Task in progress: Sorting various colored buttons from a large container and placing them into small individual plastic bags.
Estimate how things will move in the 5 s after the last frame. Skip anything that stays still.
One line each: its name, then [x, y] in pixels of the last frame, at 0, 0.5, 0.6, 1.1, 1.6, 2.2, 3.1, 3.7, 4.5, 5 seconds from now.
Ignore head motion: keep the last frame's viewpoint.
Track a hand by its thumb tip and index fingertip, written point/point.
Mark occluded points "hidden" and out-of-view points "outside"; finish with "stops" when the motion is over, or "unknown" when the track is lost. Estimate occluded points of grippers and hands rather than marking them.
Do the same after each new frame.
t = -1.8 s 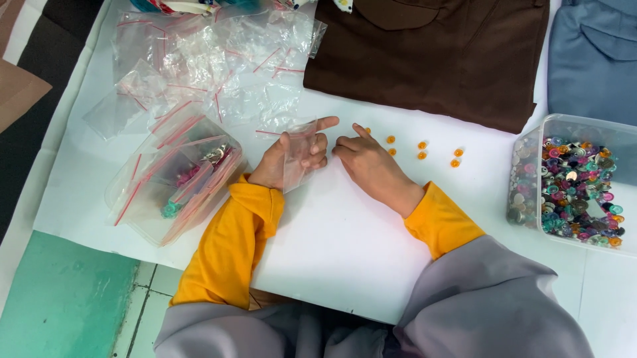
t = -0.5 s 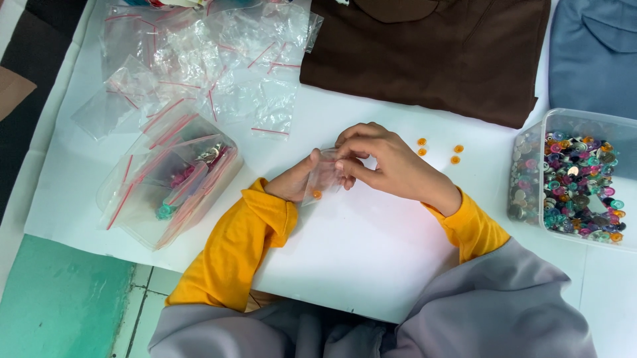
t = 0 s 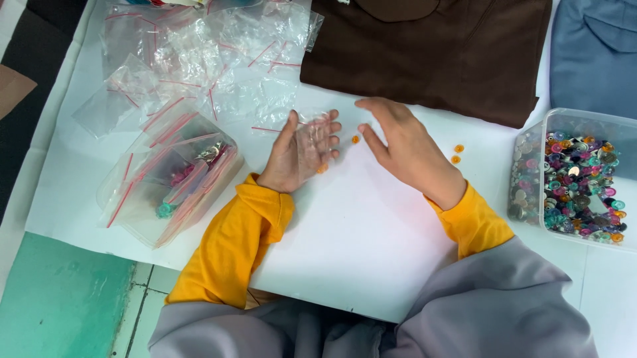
small clear zip bag: [314, 146] [310, 143] [316, 151] [324, 159] [332, 123] [383, 149] [372, 125] [381, 143] [387, 138] [386, 146]
pair of orange buttons: [355, 139] [355, 127] [364, 116] hidden hidden hidden hidden hidden hidden hidden
pair of orange buttons: [457, 154] [457, 154] [457, 154] [457, 154] [457, 154] hidden hidden hidden [445, 109] hidden
left hand: [291, 112]/[336, 115] [287, 109]/[333, 113] [301, 120]/[345, 126] [309, 134]/[350, 144] [313, 87]/[357, 96] [382, 116]/[414, 141] [358, 90]/[398, 98] [378, 112]/[411, 129] [380, 111]/[415, 119] [381, 115]/[414, 137]
right hand: [362, 127]/[359, 104] [353, 130]/[348, 123] [361, 123]/[359, 109] [351, 133]/[342, 124] [390, 150]/[382, 146] [408, 123]/[406, 112] [413, 129]/[418, 126] [416, 118]/[407, 106] [442, 116]/[440, 105] [416, 124]/[412, 108]

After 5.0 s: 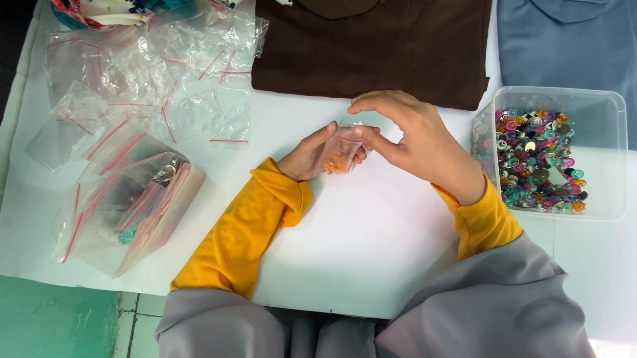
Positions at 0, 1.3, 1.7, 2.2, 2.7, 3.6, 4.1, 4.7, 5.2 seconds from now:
small clear zip bag: [341, 150] [352, 99] [346, 97] [341, 100] [342, 99] [361, 103] [364, 110] [363, 104] [364, 105]
left hand: [331, 120]/[369, 138] [352, 125]/[354, 103] [347, 125]/[347, 105] [348, 131]/[346, 117] [344, 125]/[345, 114] [362, 145]/[356, 115] [352, 144]/[352, 118] [361, 139]/[353, 118] [361, 141]/[353, 120]

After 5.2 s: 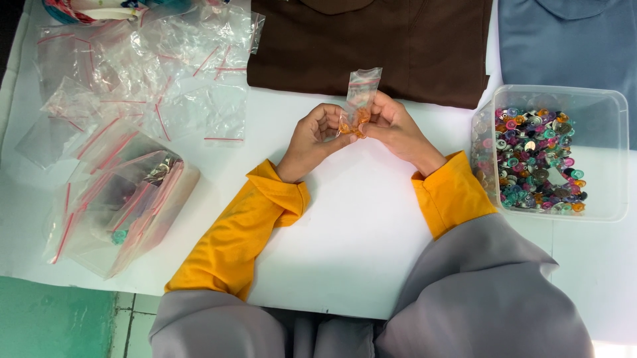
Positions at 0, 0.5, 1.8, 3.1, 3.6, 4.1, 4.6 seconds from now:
small clear zip bag: [359, 101] [346, 103] [343, 98] [343, 107] [348, 107] [349, 106] [346, 97]
left hand: [356, 138]/[348, 116] [347, 133]/[343, 121] [343, 119]/[348, 110] [348, 122]/[349, 112] [351, 128]/[351, 119] [352, 131]/[347, 120] [347, 126]/[346, 121]
right hand: [360, 129]/[356, 109] [353, 130]/[354, 107] [362, 114]/[358, 102] [353, 126]/[352, 109] [355, 126]/[355, 108] [354, 126]/[355, 107] [349, 141]/[347, 108]

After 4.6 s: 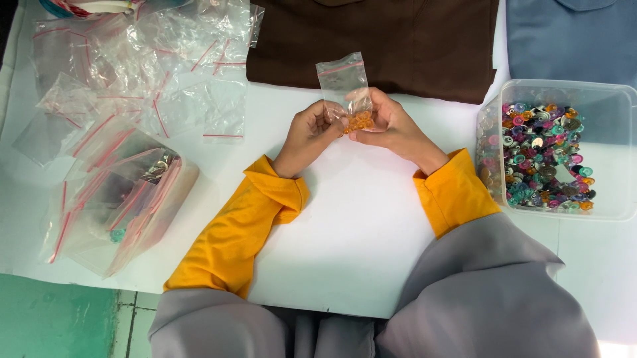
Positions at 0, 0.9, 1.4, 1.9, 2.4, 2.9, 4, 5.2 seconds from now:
small clear zip bag: [346, 92] [343, 100] [340, 99] [344, 96] [353, 98] [350, 94] [355, 111] [349, 125]
left hand: [347, 123]/[347, 117] [346, 122]/[344, 119] [347, 122]/[345, 114] [355, 132]/[351, 117] [360, 134]/[354, 118] [349, 118]/[350, 120] [346, 125]/[343, 105] [333, 108]/[330, 110]
right hand: [349, 138]/[348, 104] [346, 136]/[347, 109] [353, 117]/[353, 111] [357, 114]/[360, 106] [361, 112]/[366, 102] [353, 121]/[355, 106] [350, 130]/[351, 112] [366, 100]/[369, 104]

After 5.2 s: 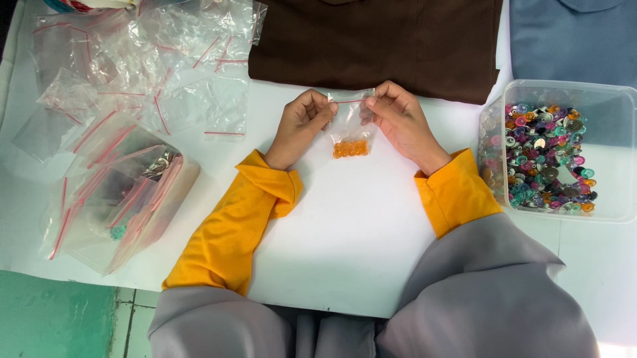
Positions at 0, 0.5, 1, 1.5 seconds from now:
left hand: [335, 107]/[332, 109] [333, 105]/[328, 114] [341, 111]/[338, 112] [344, 116]/[341, 119]
right hand: [368, 99]/[371, 103] [366, 102]/[373, 105] [357, 110]/[367, 111] [356, 114]/[364, 115]

